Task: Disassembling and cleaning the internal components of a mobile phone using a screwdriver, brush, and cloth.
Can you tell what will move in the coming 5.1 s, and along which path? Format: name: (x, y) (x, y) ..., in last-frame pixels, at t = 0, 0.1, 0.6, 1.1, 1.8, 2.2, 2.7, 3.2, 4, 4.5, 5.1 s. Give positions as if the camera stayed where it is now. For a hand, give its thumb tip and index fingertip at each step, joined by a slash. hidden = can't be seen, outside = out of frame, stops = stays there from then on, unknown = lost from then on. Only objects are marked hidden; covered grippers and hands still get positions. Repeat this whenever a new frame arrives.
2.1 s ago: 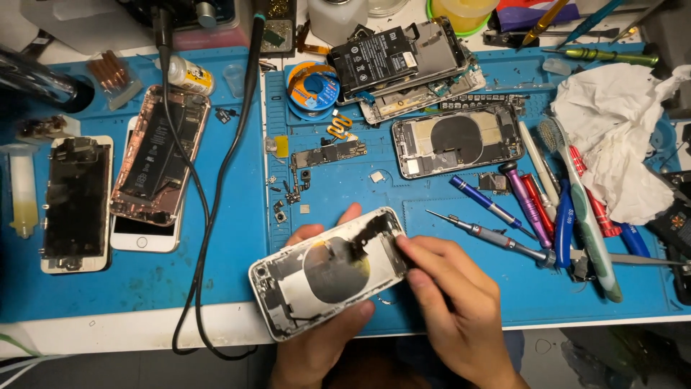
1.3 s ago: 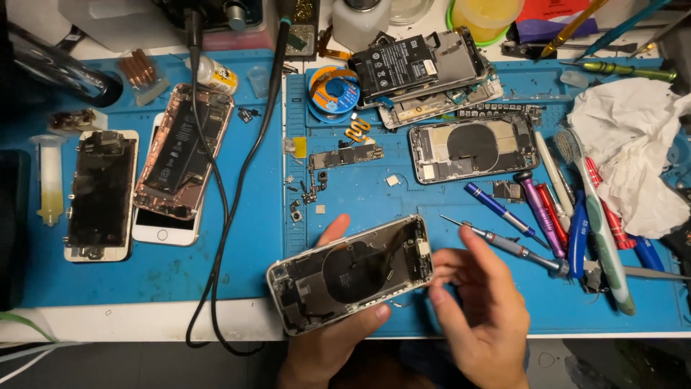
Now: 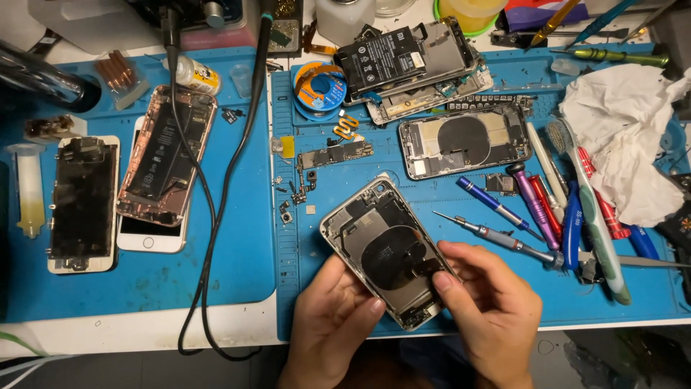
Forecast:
white iPhone back housing: (389, 254) (389, 254) (399, 260) (417, 246) (437, 245) (443, 247) (446, 243) (445, 237) (445, 241) (439, 247) (432, 232)
left hand: (387, 299)/(388, 238) (388, 301)/(390, 241) (394, 305)/(401, 245) (406, 316)/(371, 230) (407, 309)/(394, 242) (403, 308)/(397, 245) (398, 303)/(397, 244) (394, 298)/(389, 241) (417, 324)/(410, 268) (432, 343)/(431, 285) (421, 325)/(390, 239)
right hand: (438, 276)/(446, 249) (438, 275)/(446, 248) (439, 275)/(446, 248) (457, 270)/(464, 239) (467, 278)/(482, 248) (468, 281)/(486, 254) (466, 284)/(487, 255) (465, 281)/(485, 245) (461, 272)/(478, 237) (453, 267)/(455, 227) (452, 278)/(471, 243)

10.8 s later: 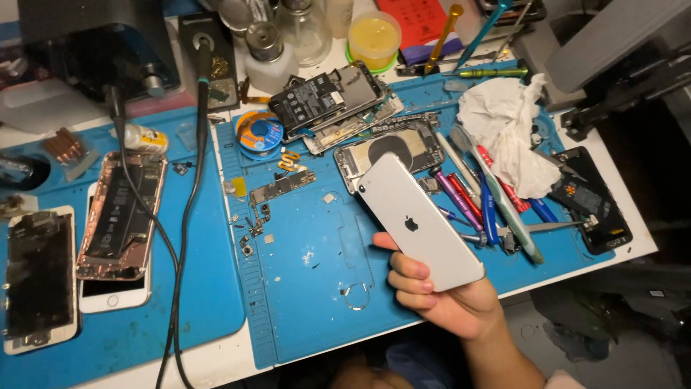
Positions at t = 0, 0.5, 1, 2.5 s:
white iPhone back housing: (419, 224) (417, 236) (410, 245) (382, 241)
right hand: (426, 247)/(376, 240) (410, 256)/(379, 231) (411, 253)/(387, 231) (407, 263)/(411, 225)

